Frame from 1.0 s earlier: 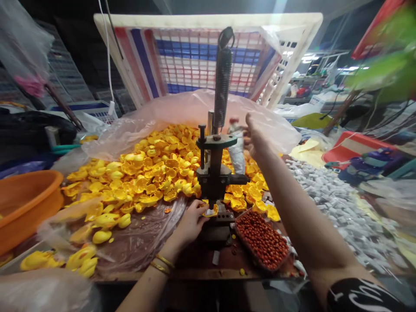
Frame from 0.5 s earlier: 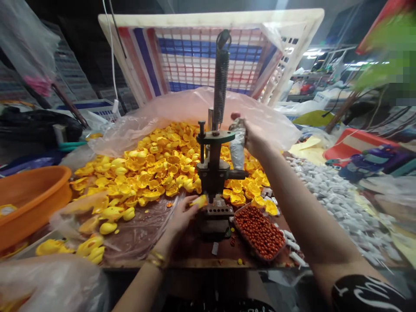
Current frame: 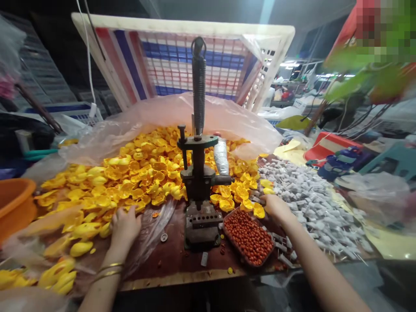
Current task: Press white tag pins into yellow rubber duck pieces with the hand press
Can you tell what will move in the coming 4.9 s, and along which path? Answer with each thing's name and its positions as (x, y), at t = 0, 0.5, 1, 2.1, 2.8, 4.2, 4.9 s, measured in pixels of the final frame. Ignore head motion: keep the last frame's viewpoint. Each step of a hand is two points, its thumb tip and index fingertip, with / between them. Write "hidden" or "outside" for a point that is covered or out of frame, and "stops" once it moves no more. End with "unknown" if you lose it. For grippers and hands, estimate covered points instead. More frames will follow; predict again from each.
yellow duck shell: hidden (173, 221) (183, 226) (184, 225) (186, 220) (198, 213) hidden
white tag pin: hidden (219, 220) (197, 226) hidden hidden (196, 213) hidden
left hand: (139, 211)/(136, 207) (171, 233)/(168, 221) (181, 237)/(178, 226) (181, 239)/(176, 228) (186, 226)/(184, 219) (197, 217)/(200, 213) unknown
right hand: (265, 204)/(260, 203) (223, 218)/(222, 218) (196, 231)/(200, 227) (184, 229)/(185, 241) (228, 224)/(226, 226) (224, 128)/(221, 138) (245, 158)/(241, 163)

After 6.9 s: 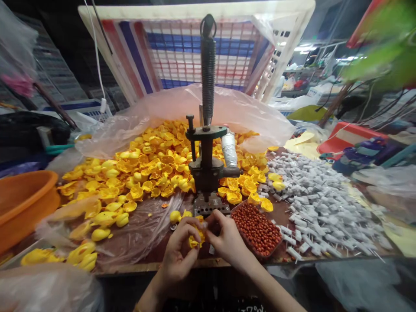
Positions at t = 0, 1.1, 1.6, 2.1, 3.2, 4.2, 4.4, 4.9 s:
taped press lever with red knob: (229, 149) (229, 149) (229, 149) (229, 149) (258, 147) (229, 148) stops
yellow duck shell: (196, 234) (190, 207) (198, 212) (197, 212) (206, 204) hidden hidden hidden
yellow duck shell: (180, 216) (180, 216) (180, 216) (180, 216) (180, 216) (180, 216) (185, 216) (192, 206)
left hand: (198, 244)/(198, 246) (190, 216)/(184, 210) (195, 218)/(193, 215) (193, 217)/(192, 215) (206, 209)/(208, 207) unknown
right hand: (204, 230)/(206, 227) (251, 218)/(248, 220) (213, 221)/(212, 225) (210, 218)/(207, 221) (260, 128)/(247, 136) (278, 195)/(278, 197) (280, 196)/(281, 199) (236, 209)/(234, 207)

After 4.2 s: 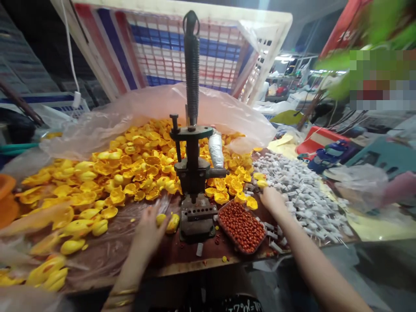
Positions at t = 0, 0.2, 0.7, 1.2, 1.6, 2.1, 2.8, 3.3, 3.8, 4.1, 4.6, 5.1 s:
taped press lever with red knob: (216, 150) (216, 150) (216, 150) (216, 150) (216, 150) (216, 150) (216, 150) (216, 150) (216, 150) (218, 137) (218, 140) (216, 149)
yellow duck shell: (169, 223) (168, 222) (174, 211) (180, 226) (183, 221) (196, 214) (200, 206) (197, 208) (191, 197) (194, 199) (187, 203) hidden
white tag pin: hidden hidden (222, 225) (188, 238) (185, 241) (186, 230) hidden hidden (189, 205) (187, 208) hidden hidden
right hand: (262, 194)/(262, 196) (263, 196)/(265, 198) (222, 211)/(220, 208) (187, 229)/(194, 229) (186, 230)/(196, 230) (197, 224)/(206, 229) (197, 224)/(194, 222) (191, 223)/(191, 222) (208, 196)/(208, 200) (228, 108)/(217, 126) (225, 112)/(215, 124) (255, 199)/(257, 198)

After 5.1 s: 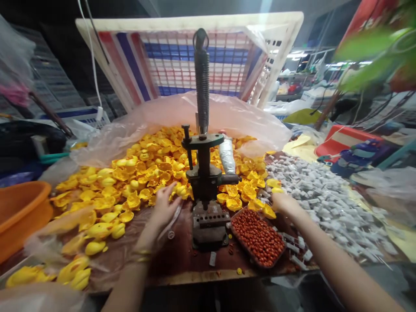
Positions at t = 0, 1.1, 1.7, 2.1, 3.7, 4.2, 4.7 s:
taped press lever with red knob: (227, 155) (227, 155) (227, 155) (227, 155) (225, 152) (228, 144) (227, 154)
yellow duck shell: hidden (196, 236) (203, 227) (199, 224) (203, 208) (198, 208) hidden
white tag pin: hidden hidden (206, 237) (198, 229) (202, 210) hidden hidden
left hand: (179, 195)/(176, 184) (191, 218)/(197, 215) (209, 242)/(210, 225) (202, 234)/(200, 224) (204, 215)/(207, 211) (198, 209)/(198, 206) (164, 205)/(159, 198)
right hand: (270, 205)/(273, 204) (206, 246)/(200, 247) (214, 247)/(205, 228) (251, 224)/(248, 229) (231, 134)/(225, 145) (229, 122)/(224, 133) (274, 199)/(270, 200)

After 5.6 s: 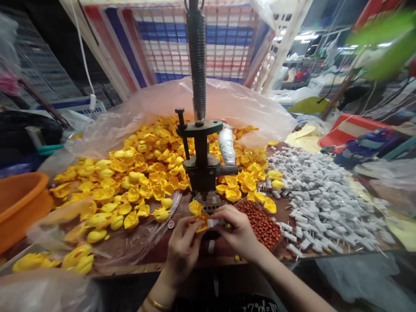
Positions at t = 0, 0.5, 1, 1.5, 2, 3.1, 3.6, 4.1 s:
taped press lever with red knob: (226, 145) (226, 145) (226, 145) (226, 145) (226, 145) (255, 116) (226, 144) (226, 144)
yellow duck shell: (198, 217) (198, 221) (197, 214) (196, 211) (198, 212) (200, 200) hidden hidden
small red duck beak: hidden hidden hidden (240, 217) (202, 210) hidden hidden hidden
left hand: (197, 229)/(203, 221) (190, 233)/(197, 220) (193, 229)/(200, 217) (198, 218)/(196, 210) (198, 218)/(199, 214) (202, 204)/(204, 202) unknown
right hand: (217, 220)/(214, 218) (208, 237)/(199, 237) (207, 233)/(197, 223) (239, 218)/(237, 220) (206, 222)/(205, 220) (246, 100)/(233, 117) (277, 185)/(280, 189) (275, 194)/(275, 191)

